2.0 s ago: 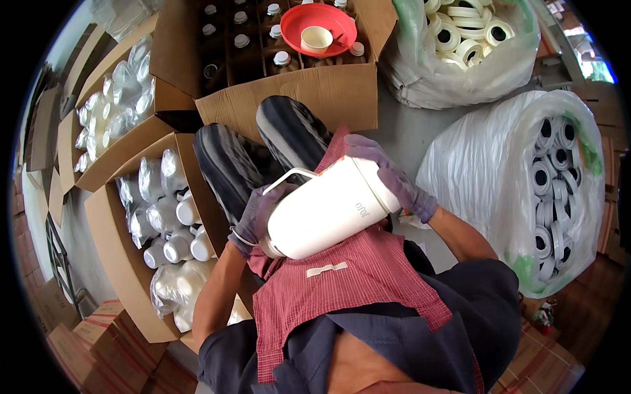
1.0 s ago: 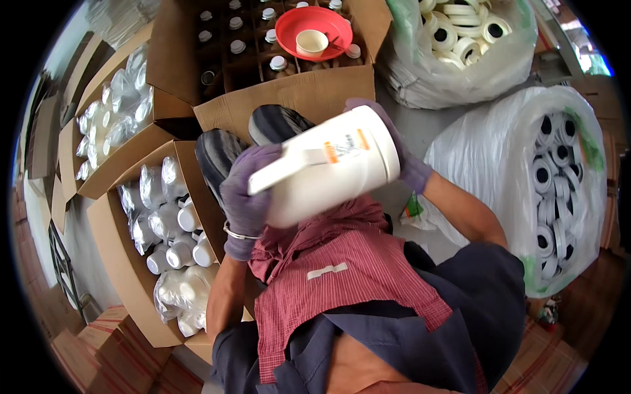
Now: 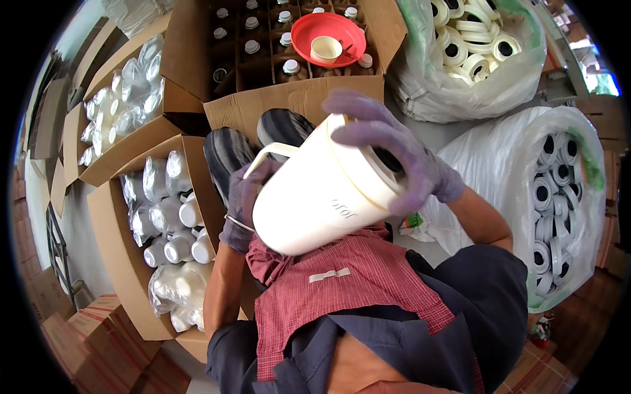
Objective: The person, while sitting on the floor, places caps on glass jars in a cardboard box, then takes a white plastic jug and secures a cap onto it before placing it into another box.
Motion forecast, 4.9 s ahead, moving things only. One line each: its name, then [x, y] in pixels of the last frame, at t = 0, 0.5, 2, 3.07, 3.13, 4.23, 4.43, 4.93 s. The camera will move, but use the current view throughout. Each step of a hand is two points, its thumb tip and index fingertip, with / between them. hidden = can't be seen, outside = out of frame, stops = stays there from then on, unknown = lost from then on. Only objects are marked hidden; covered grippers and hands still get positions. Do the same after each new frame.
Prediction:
cream thermos jug: [320, 192] [325, 173] [235, 82] [198, 64] [188, 79] [236, 179] [242, 188] [246, 194]
cream cup lid: [326, 49] [326, 49] [329, 52] [262, 133] [248, 151] hidden hidden hidden
cream thermos base with black center: [375, 163] [385, 154] [204, 21] hidden hidden [262, 154] [276, 167] [284, 167]
red T-handle tool: [349, 51] [349, 51] [349, 51] [349, 51] [349, 51] [230, 112] [231, 125] [297, 168]
left hand: [267, 164]/[282, 165] [269, 167]/[275, 154] [254, 129]/[238, 112] [194, 116]/[202, 97] [176, 133]/[184, 113] [218, 163]/[228, 157] [223, 162]/[234, 160] [227, 181]/[231, 174]
right hand: [388, 213]/[337, 138] [402, 112]/[365, 106] [327, 69]/[336, 59] [306, 94]/[300, 92] [313, 78]/[305, 83] [272, 127]/[248, 131] [284, 141]/[252, 147] [294, 157]/[287, 148]

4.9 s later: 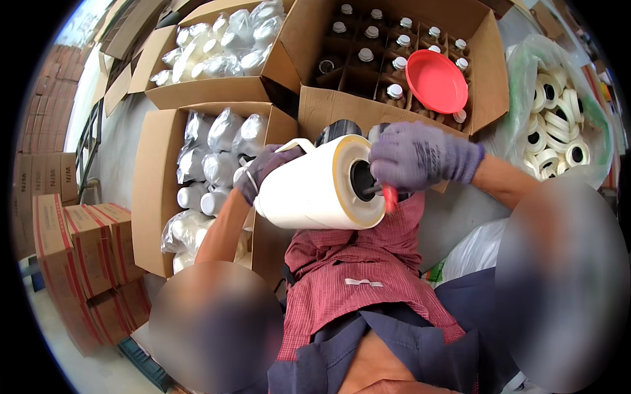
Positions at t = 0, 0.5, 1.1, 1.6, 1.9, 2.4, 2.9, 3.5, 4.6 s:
cream thermos jug: [311, 187] [315, 150] [371, 218] [368, 210] [368, 210] [368, 210] [368, 210] [371, 216] [219, 261]
cream cup lid: hidden hidden [378, 147] [372, 145] [372, 145] [372, 145] [372, 145] [393, 159] [191, 266]
cream thermos base with black center: [360, 181] [381, 147] hidden hidden hidden hidden hidden hidden hidden
red T-handle tool: [386, 193] [406, 127] [457, 84] [453, 86] [449, 88] [443, 91] stops
clear plastic bag: hidden hidden [201, 174] [212, 159] [274, 85] [325, 49] [371, 82] [395, 200] [215, 257]
left hand: [303, 168]/[308, 164] [253, 128]/[257, 121] [349, 197]/[353, 175] [225, 141]/[228, 147] [224, 80]/[258, 60] [325, 54]/[334, 46] [326, 90]/[332, 81] [332, 264]/[342, 255] [225, 285]/[221, 283]
right hand: [384, 182]/[383, 171] [395, 131]/[401, 149] [459, 86]/[461, 83] [352, 95]/[348, 86] [333, 47]/[327, 55] [349, 88]/[357, 61] [396, 99]/[389, 92] [405, 212]/[408, 202] [284, 237]/[276, 231]

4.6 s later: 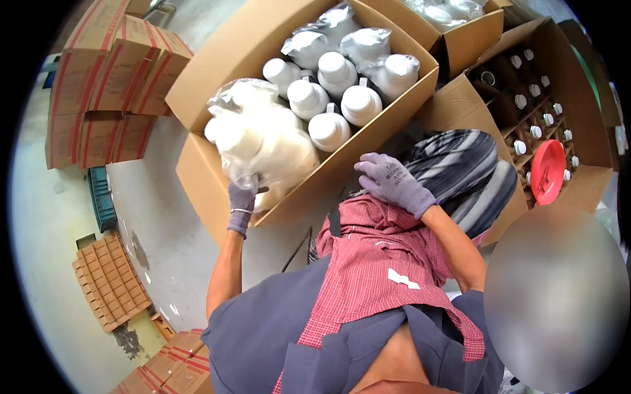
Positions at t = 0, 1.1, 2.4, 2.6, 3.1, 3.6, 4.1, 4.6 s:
cream thermos jug: [268, 150] [300, 117] stops
cream cup lid: [233, 134] [293, 121] stops
clear plastic bag: [264, 143] [302, 127] stops
white thermos jug: [330, 129] [336, 103] [481, 219] [481, 219] [483, 203] [479, 209] [479, 209] [446, 176]
white cup lid: [325, 132] [290, 105] [562, 191] stops
silver glass thermos liner: [517, 149] [517, 149] [517, 149] [517, 149] [507, 143] [536, 125] [500, 146] [453, 199]
left hand: [253, 176]/[250, 171] [291, 127]/[288, 78] [543, 182]/[551, 155] [519, 182]/[520, 168] [474, 205]/[481, 200] [515, 90]/[519, 113] [499, 134]/[504, 92] [391, 172]/[408, 144]
right hand: [363, 179]/[359, 167] [389, 143]/[401, 116] [548, 198]/[569, 184] [548, 187]/[566, 192] [502, 146]/[512, 140] [551, 151]/[568, 142] [466, 260]/[491, 235] [470, 261]/[524, 197]

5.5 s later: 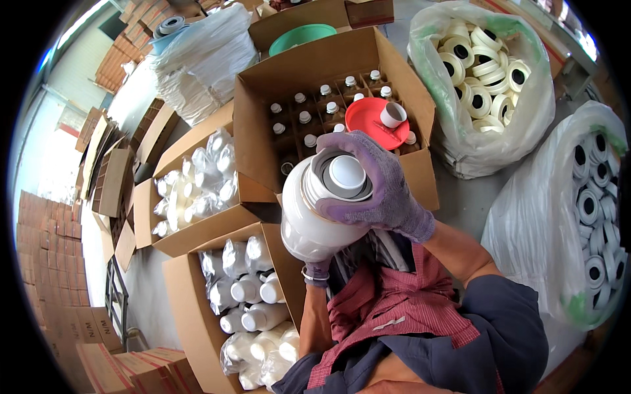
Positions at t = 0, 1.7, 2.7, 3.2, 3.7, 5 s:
white thermos jug: [323, 209] [369, 269] [369, 269] [370, 273] [373, 271] [387, 239]
silver glass thermos liner: [341, 179] [360, 247] [360, 247] hidden hidden hidden
white thermos base with black center: hidden [468, 127] [337, 188] [359, 236] [372, 243] [442, 228]
left hand: [326, 240]/[318, 224] [422, 204]/[432, 158] [343, 224]/[325, 183] [357, 276]/[359, 232] [338, 231]/[335, 215] [370, 252]/[374, 239]
right hand: [320, 213]/[326, 145] [518, 127]/[500, 114] [363, 168]/[352, 188] [369, 217]/[358, 211] [395, 278]/[381, 252] [433, 195]/[414, 202]

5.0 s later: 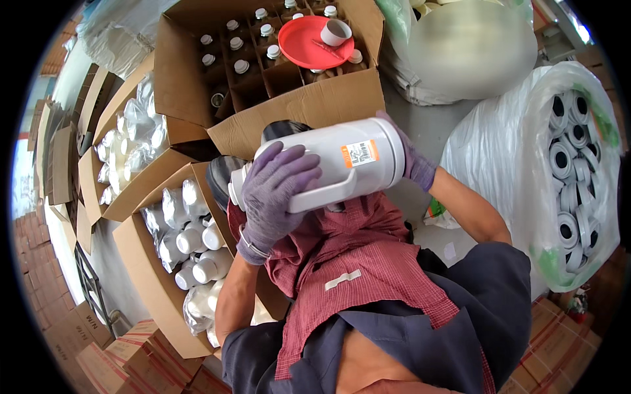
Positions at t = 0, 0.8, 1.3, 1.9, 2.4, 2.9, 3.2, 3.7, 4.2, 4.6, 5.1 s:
red T-handle tool: [327, 50] [327, 50] [327, 50] [327, 50] [327, 50] [327, 50] [327, 50] [327, 50] [318, 46] [292, 103] [344, 230]
white thermos jug: [325, 165] [318, 160] [323, 164] [307, 164] [284, 132] [217, 73] [226, 72] [222, 69] [237, 117] [246, 175] [280, 220]
white cup lid: [335, 33] [335, 33] [335, 33] [335, 33] [335, 33] [316, 28] [263, 68] [264, 86] hidden hidden hidden
white thermos base with black center: [392, 152] [384, 143] [387, 145] [375, 143] [325, 78] hidden hidden hidden [247, 68] [265, 139] [321, 202]
left hand: [299, 182]/[303, 166] [284, 170]/[290, 158] [288, 176]/[293, 165] [287, 176]/[297, 157] [213, 149]/[223, 141] [233, 94]/[229, 83] [221, 93]/[235, 81] [214, 96]/[224, 84] [163, 123]/[184, 121] [196, 181]/[206, 173] [237, 190]/[247, 187]
right hand: [380, 113]/[357, 122] [375, 105]/[344, 115] [372, 114]/[356, 114] [364, 121]/[344, 111] [318, 65]/[295, 51] [320, 34]/[323, 23] [281, 60]/[281, 41] [275, 68]/[277, 65] [321, 45]/[323, 45] [292, 107]/[280, 104] [337, 195]/[332, 192]

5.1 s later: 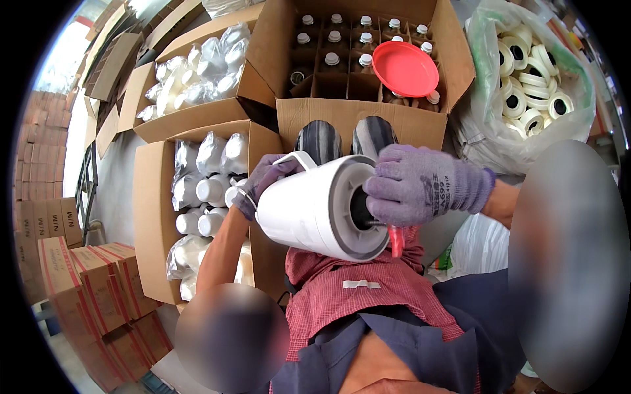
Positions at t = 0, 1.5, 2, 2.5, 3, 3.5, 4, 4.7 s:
red T-handle tool: [394, 232] hidden [414, 73] stops
white thermos jug: [314, 209] [354, 208] stops
clear plastic bag: hidden [172, 176] [189, 178] [282, 80] [296, 73] [333, 88] [333, 74] [316, 111]
left hand: [293, 163]/[303, 164] [199, 119]/[215, 111] [196, 161]/[198, 164] [221, 89]/[245, 65] [301, 67]/[301, 60] [326, 90]/[312, 77] [305, 80]/[324, 96] [300, 174]/[312, 168]
right hand: [392, 203]/[392, 199] [301, 98]/[291, 87] [344, 99]/[339, 92] [334, 38]/[324, 43] [327, 83]/[331, 55] [351, 71]/[334, 74] [362, 65]/[345, 64] [387, 122]/[392, 104]

